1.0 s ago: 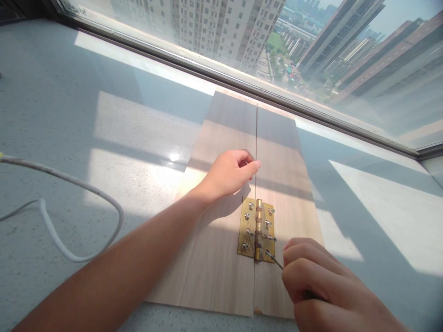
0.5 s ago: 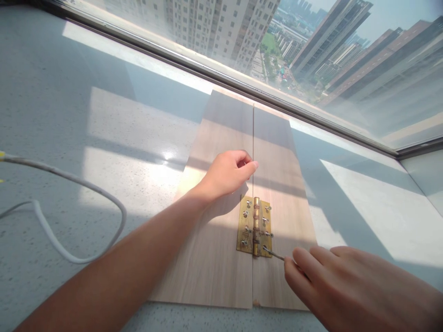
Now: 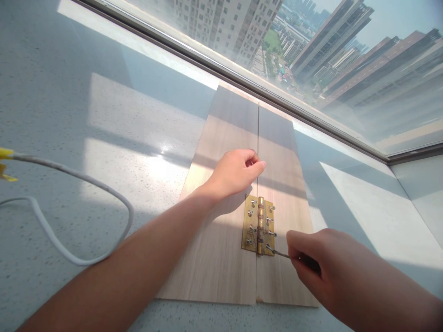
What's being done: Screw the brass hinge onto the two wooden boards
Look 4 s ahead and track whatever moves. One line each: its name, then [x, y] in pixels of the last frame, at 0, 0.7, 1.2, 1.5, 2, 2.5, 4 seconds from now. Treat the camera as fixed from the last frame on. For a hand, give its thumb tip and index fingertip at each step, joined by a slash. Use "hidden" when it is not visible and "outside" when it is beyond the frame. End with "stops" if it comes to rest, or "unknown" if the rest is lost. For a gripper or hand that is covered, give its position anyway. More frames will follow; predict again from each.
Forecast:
black-handled screwdriver: [296, 258] [296, 259] [293, 262] [292, 261] [289, 260] [303, 265] [329, 266]
left hand: [263, 163]/[258, 174] [263, 164]/[258, 174] [263, 164]/[258, 174] [262, 164]/[257, 173] [262, 163]/[257, 173] [262, 163]/[257, 173] [356, 302]/[339, 269]
right hand: [301, 259]/[310, 277] [304, 260]/[307, 275] [311, 270]/[300, 280] [307, 273]/[297, 281] [310, 280]/[296, 279] [331, 286]/[300, 283] [410, 244]/[322, 196]

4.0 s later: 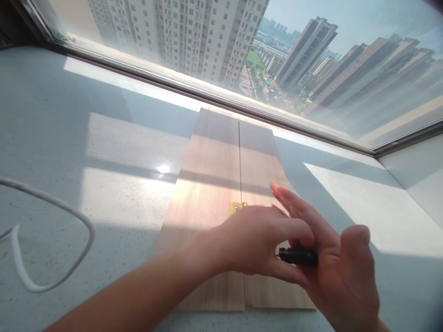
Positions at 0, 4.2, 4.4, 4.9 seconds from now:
black-handled screwdriver: [291, 255] [282, 277] [283, 271] [277, 267]
left hand: [314, 285]/[299, 257] [233, 169]/[230, 181] [235, 181]/[232, 189] [234, 181]/[231, 190]
right hand: [346, 225]/[282, 194] [290, 289]/[299, 308] [276, 277]/[299, 295] [301, 284]/[293, 298]

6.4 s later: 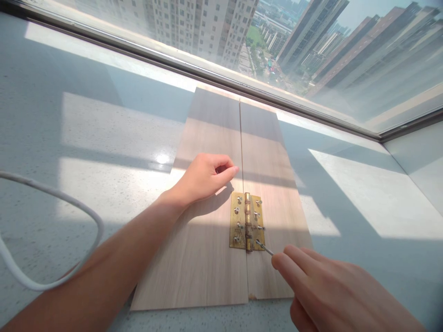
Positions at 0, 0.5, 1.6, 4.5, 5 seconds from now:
left hand: [235, 170]/[233, 181] [235, 170]/[232, 181] [236, 171]/[232, 181] [224, 162]/[202, 170] [223, 161]/[201, 169]
right hand: [312, 292]/[292, 296] [302, 288]/[291, 301] [283, 273]/[276, 268] unknown

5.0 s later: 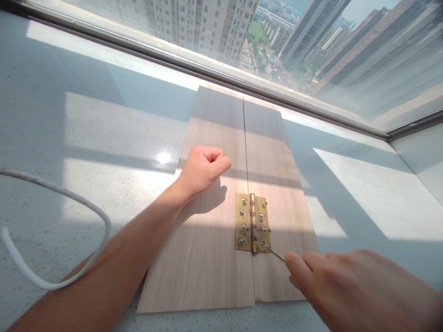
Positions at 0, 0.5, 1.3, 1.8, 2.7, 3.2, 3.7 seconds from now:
black-handled screwdriver: hidden hidden [300, 183] [305, 179] [314, 206] [314, 197] [320, 203]
light wooden board: [210, 196] [210, 196] [210, 196] [210, 196] [210, 196] [210, 196] [222, 208]
brass hinge: [253, 223] [253, 223] [253, 223] [253, 223] [253, 223] [253, 223] [273, 245]
left hand: [228, 162]/[206, 170] [223, 143]/[204, 158] [194, 305]/[192, 222] [186, 257]/[195, 219] [186, 215]/[178, 180] [189, 227]/[179, 178] [211, 270]/[206, 174]

